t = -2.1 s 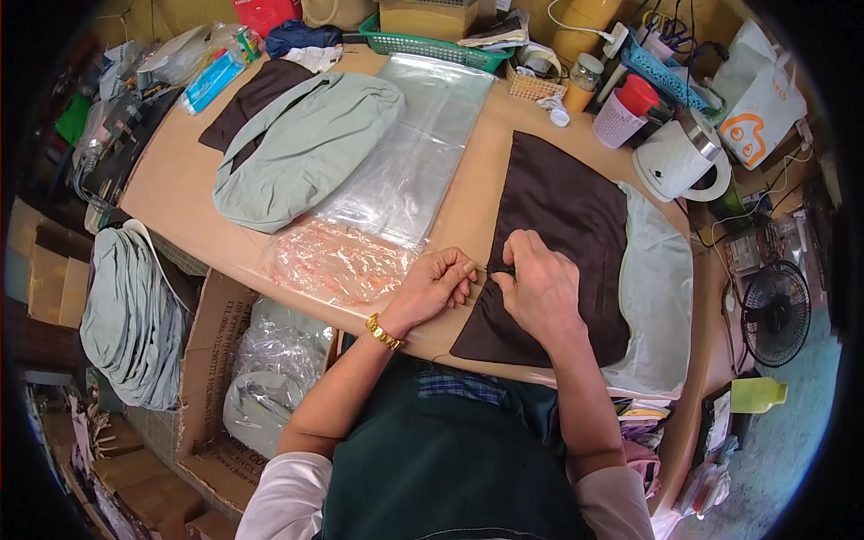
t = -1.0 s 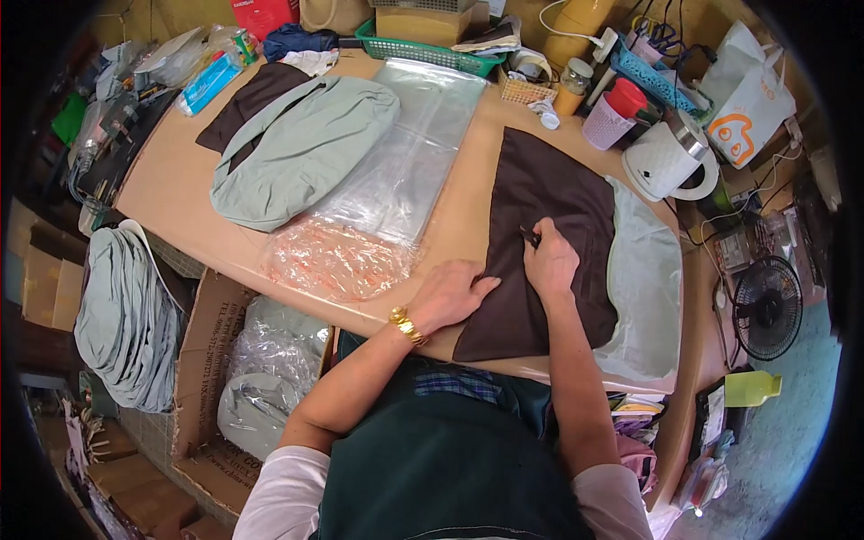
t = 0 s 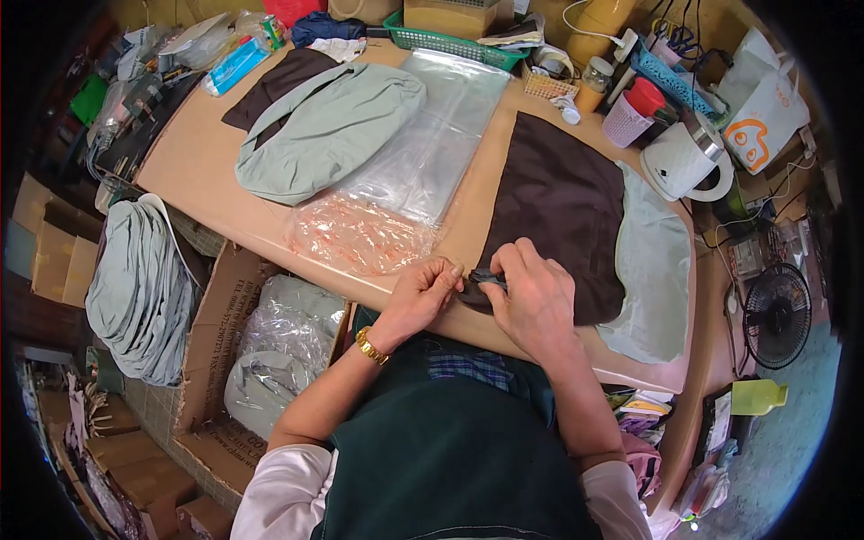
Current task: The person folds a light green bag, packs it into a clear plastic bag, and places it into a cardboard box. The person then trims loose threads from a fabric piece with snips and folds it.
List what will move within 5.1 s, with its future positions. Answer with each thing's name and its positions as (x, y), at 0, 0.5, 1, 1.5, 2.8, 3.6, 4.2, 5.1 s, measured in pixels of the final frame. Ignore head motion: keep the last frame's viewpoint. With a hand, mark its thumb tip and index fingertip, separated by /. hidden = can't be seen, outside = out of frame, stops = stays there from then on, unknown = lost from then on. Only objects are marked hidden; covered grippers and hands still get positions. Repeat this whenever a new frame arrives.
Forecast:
light green bag with dark brown lining pulled out: (581, 235) (576, 233) (580, 236) (575, 239) (577, 244) (576, 246) (578, 246) (603, 248)
small black thread snips: (487, 278) (543, 248) (531, 277) (530, 285) (555, 276) (552, 269) (561, 259) (574, 245)
left hand: (458, 267)/(457, 291) (450, 248)/(451, 264) (453, 282)/(447, 300) (449, 280)/(457, 296) (459, 282)/(442, 242) (437, 268)/(432, 229) (341, 261)/(331, 261) (492, 369)/(512, 342)
right hand: (491, 286)/(502, 270) (523, 251)/(547, 231) (514, 278)/(532, 264) (514, 290)/(529, 273) (539, 273)/(555, 262) (533, 266)/(549, 257) (519, 261)/(539, 254) (567, 231)/(570, 244)

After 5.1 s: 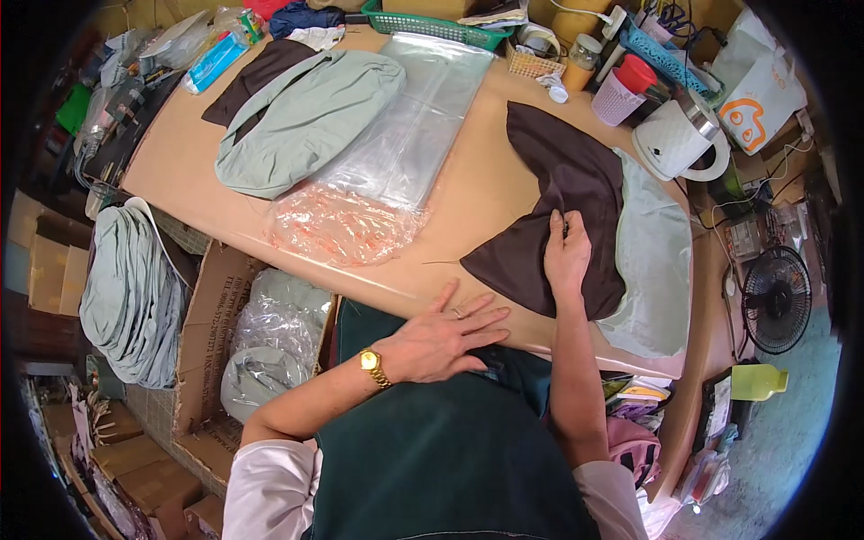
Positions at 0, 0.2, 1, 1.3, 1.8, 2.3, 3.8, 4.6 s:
light green bag with dark brown lining pulled out: (594, 229) (596, 230) (601, 231) (603, 231) (591, 222) (592, 226) (546, 244) outside
small black thread snips: (564, 227) (565, 228) (578, 230) (584, 232) (549, 250) (496, 276) hidden (616, 136)
left hand: (480, 360)/(500, 332) (389, 285)/(383, 259) (482, 249)/(487, 253) (481, 244)/(489, 247) (450, 249)/(471, 263) (457, 253)/(474, 267) (416, 309)/(409, 306) (161, 132)/outside
right hand: (556, 212)/(559, 226) (556, 214)/(559, 228) (569, 214)/(563, 229) (575, 217)/(564, 226) (535, 249)/(552, 232) (502, 291)/(512, 273) (565, 193)/(568, 159) (699, 7)/outside

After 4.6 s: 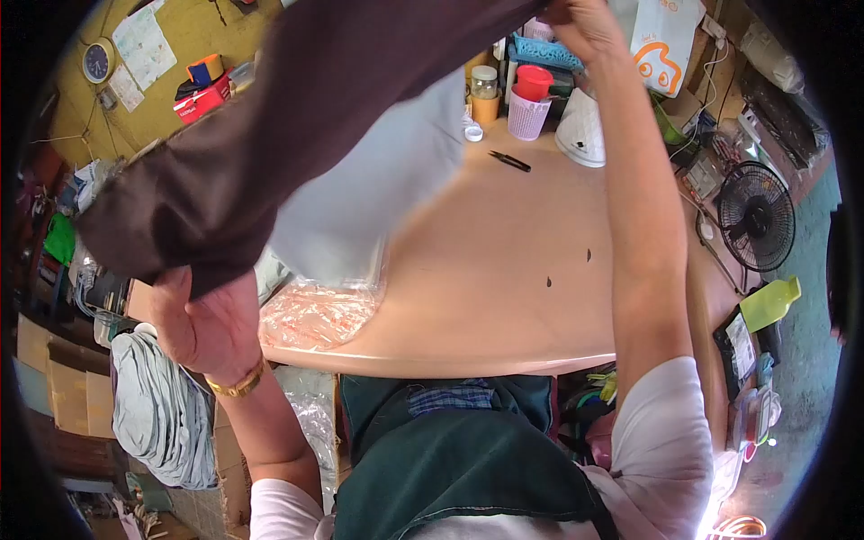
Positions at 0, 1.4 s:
light green bag with dark brown lining pulled out: (331, 128) (436, 245)
left hand: (166, 297)/(141, 202) (468, 315)/(492, 297)
right hand: outside (505, 314)/(512, 308)

